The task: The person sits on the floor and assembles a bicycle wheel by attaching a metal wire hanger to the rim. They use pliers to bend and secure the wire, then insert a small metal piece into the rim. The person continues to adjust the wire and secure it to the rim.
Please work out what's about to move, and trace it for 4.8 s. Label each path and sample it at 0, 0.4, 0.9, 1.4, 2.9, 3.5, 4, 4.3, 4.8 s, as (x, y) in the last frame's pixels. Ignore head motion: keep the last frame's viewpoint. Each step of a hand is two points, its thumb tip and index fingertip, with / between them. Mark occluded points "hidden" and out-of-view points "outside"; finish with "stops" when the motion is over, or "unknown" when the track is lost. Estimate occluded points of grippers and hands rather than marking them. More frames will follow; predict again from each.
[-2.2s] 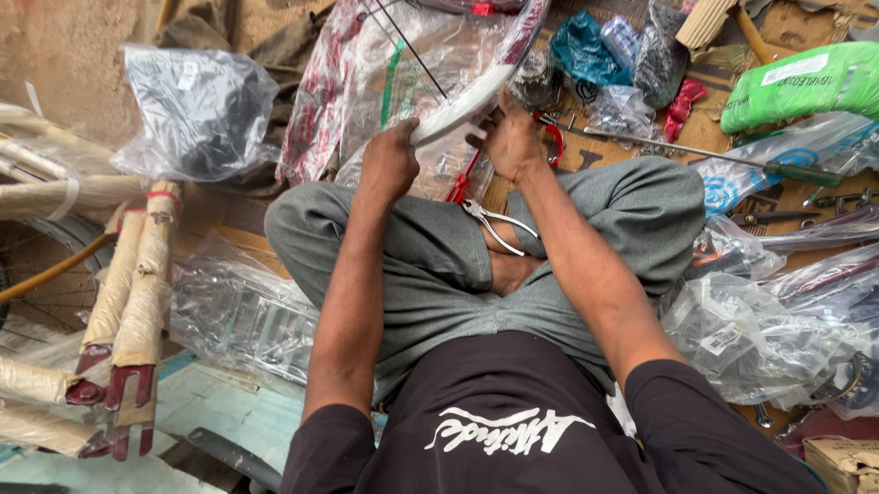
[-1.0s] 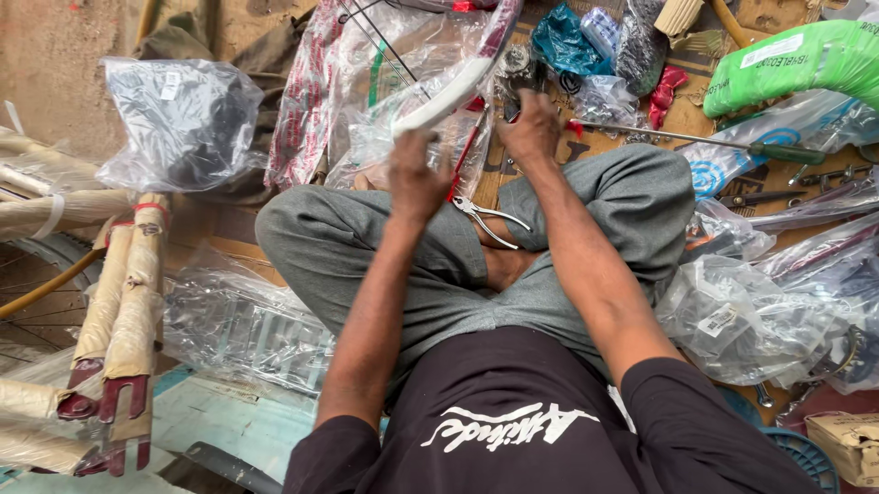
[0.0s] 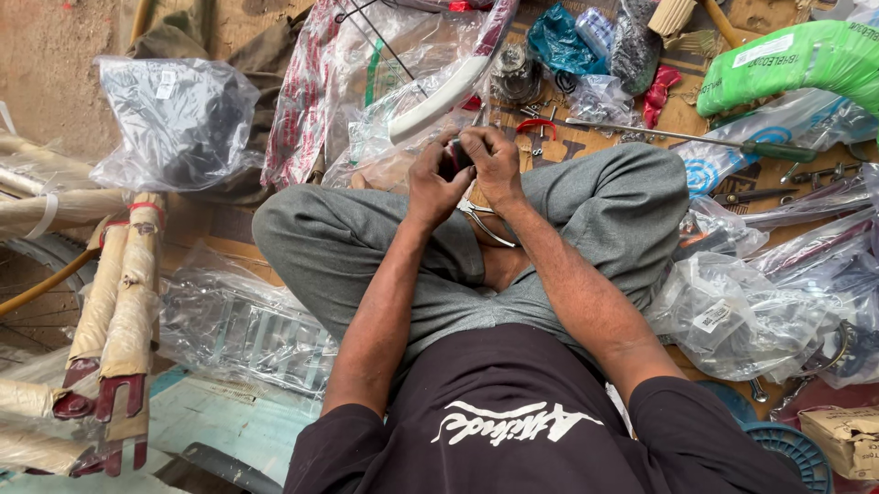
black and red reflector: (455, 156) (461, 141) (451, 138) (467, 136) (485, 116) (492, 112) (483, 125) (499, 95) (490, 85)
left hand: (469, 167)/(451, 140) (464, 154)/(443, 135) (463, 152)/(438, 118) (483, 149)/(458, 117) (472, 118)/(465, 110) (477, 121)/(479, 114) (479, 118)/(479, 103) (474, 96)/(462, 78) (460, 67)/(450, 59)
right hand: (464, 138)/(464, 136) (479, 136)/(470, 126) (471, 153)/(464, 126) (489, 129)/(479, 118) (486, 130)/(486, 104) (490, 131)/(497, 92) (504, 117)/(493, 101) (506, 108)/(509, 80) (488, 90)/(497, 76)

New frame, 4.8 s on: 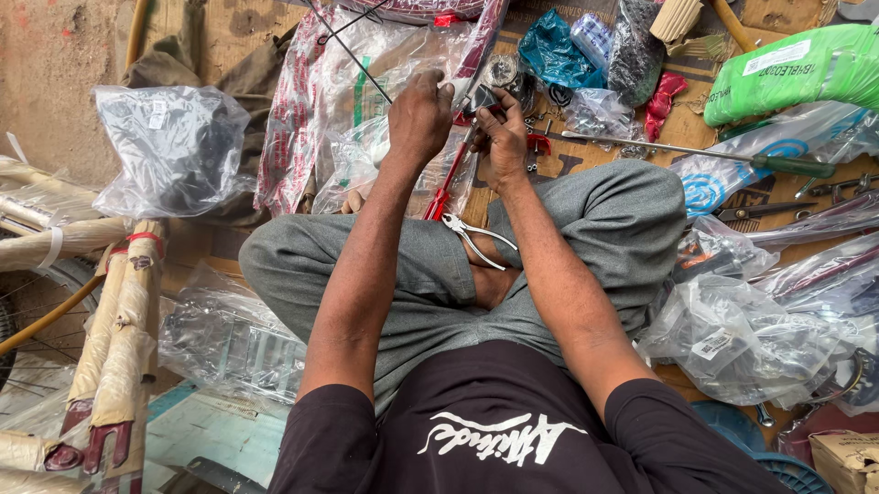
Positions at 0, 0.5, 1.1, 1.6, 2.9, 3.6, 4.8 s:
maroon and white bicycle mudguard with wire stays: (470, 66) (454, 68) (440, 131) (438, 201) (421, 147) (491, 181) (487, 180)
black and red reflector: (482, 102) (459, 106) (403, 197) (399, 204) hidden hidden hidden
left hand: (449, 86)/(439, 77) (459, 107)/(425, 92) (385, 248)/(386, 150) (356, 211)/(414, 171) (419, 202)/(400, 158) (480, 238)/(486, 207) (483, 221)/(491, 198)
right hand: (480, 109)/(491, 90) (458, 119)/(467, 99) (402, 252)/(413, 211) (420, 171)/(427, 126) (629, 223)/(627, 183) (507, 228)/(499, 222) (480, 224)/(478, 219)

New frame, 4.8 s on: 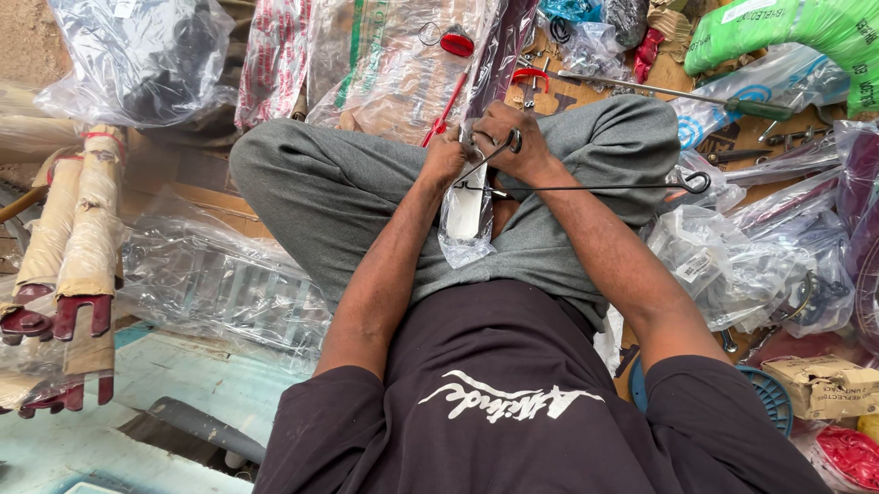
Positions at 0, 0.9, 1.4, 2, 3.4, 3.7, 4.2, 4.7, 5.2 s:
maroon and white bicycle mudguard with wire stays: (486, 91) (439, 18) (440, 23) (439, 17) (439, 8) stops
left hand: (471, 153)/(480, 131) (429, 79)/(434, 59) (432, 86)/(436, 71) (435, 86)/(441, 64) (432, 83)/(436, 65) (431, 80)/(435, 66) (434, 81)/(438, 63) (435, 79)/(438, 65) (438, 89)/(441, 73)
right hand: (478, 133)/(477, 128) (429, 52)/(434, 54) (431, 59)/(432, 51) (436, 57)/(430, 44) (428, 49)/(434, 45) (433, 50)/(429, 43) (434, 50)/(435, 44) (434, 45)/(440, 44) (440, 48)/(431, 33)

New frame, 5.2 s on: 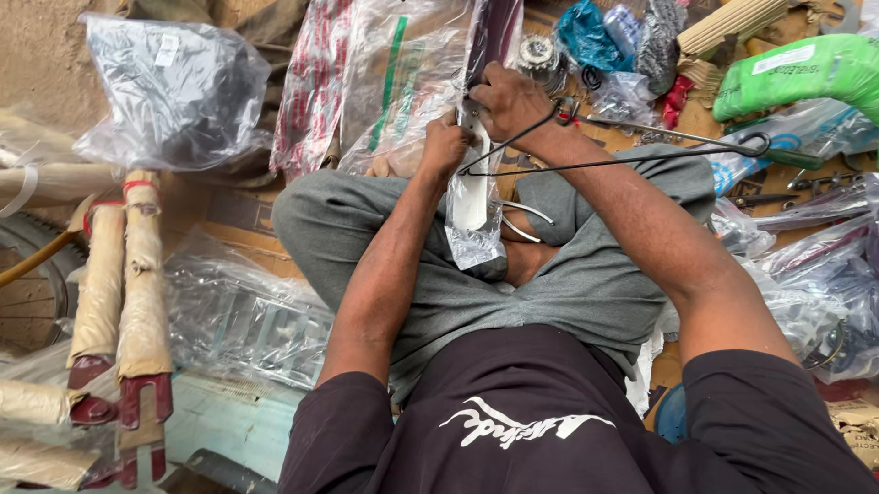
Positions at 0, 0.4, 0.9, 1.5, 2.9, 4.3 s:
right hand: (483, 108)/(475, 94) (484, 108)/(488, 103) (478, 120)/(487, 117) (481, 117)/(480, 116) (476, 108)/(484, 110) (490, 103)/(489, 95)

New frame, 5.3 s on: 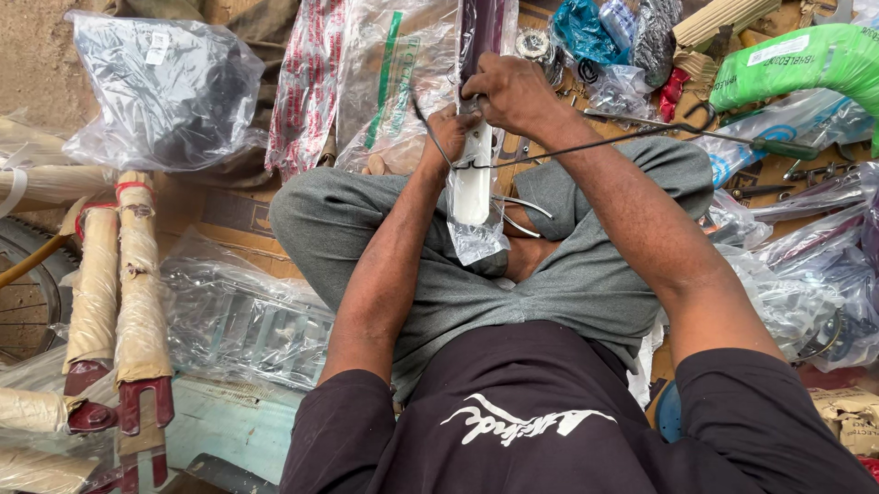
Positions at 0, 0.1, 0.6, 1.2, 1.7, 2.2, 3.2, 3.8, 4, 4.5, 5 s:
maroon and white bicycle mudguard with wire stays: (478, 63) (478, 62) (476, 58) (499, 66) (499, 63) (496, 60) (490, 76) (497, 78) (495, 77) (487, 71) (490, 69)
left hand: (478, 115)/(477, 113) (477, 115)/(475, 115) (476, 112)/(476, 98) (479, 132)/(482, 97) (479, 132)/(485, 107) (478, 131)/(482, 111) (480, 122)/(477, 98) (484, 99)/(481, 94) (483, 97)/(485, 100) (476, 96)/(476, 100) (476, 91)/(482, 96)
right hand: (482, 99)/(471, 95) (480, 98)/(471, 96) (472, 87)/(480, 83) (502, 96)/(493, 84) (489, 107)/(482, 102) (494, 101)/(488, 92) (494, 112)/(482, 101) (485, 138)/(492, 141) (486, 143)/(491, 136) (495, 98)/(497, 102) (484, 97)/(489, 95)

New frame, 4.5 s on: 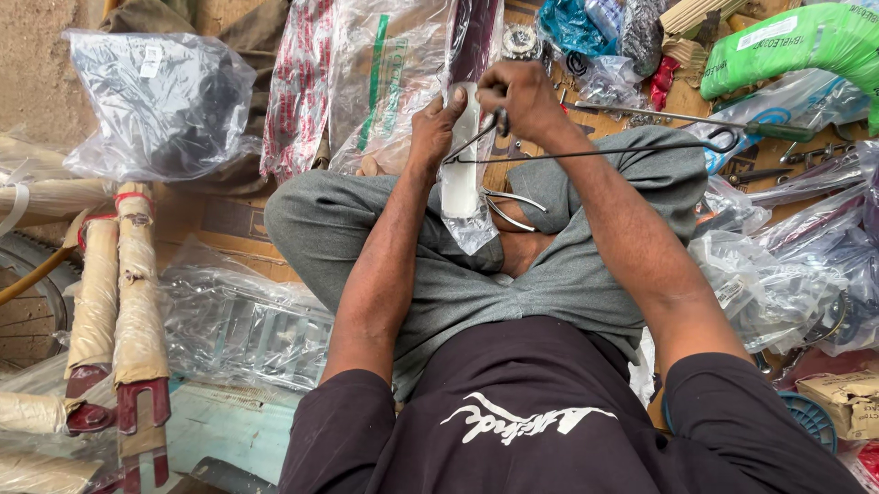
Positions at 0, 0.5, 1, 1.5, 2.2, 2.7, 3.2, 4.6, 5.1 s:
maroon and white bicycle mudguard with wire stays: (471, 69) (473, 66) (472, 61) (478, 63) (490, 62) (503, 53) (526, 67) (533, 82) (513, 84)
left hand: (461, 93)/(463, 98) (460, 88)/(468, 94) (462, 92)/(467, 92) (465, 95)/(472, 115) (467, 99)/(477, 112) (474, 107)/(484, 121) (490, 115)/(494, 123) (489, 132)/(482, 154) (491, 127)/(484, 145)
right hand: (480, 95)/(481, 98) (469, 95)/(474, 92) (472, 99)/(472, 90) (474, 107)/(490, 105) (484, 105)/(494, 109) (485, 118)/(496, 116) (498, 135)/(500, 122) (493, 135)/(500, 128) (500, 133)/(498, 120)

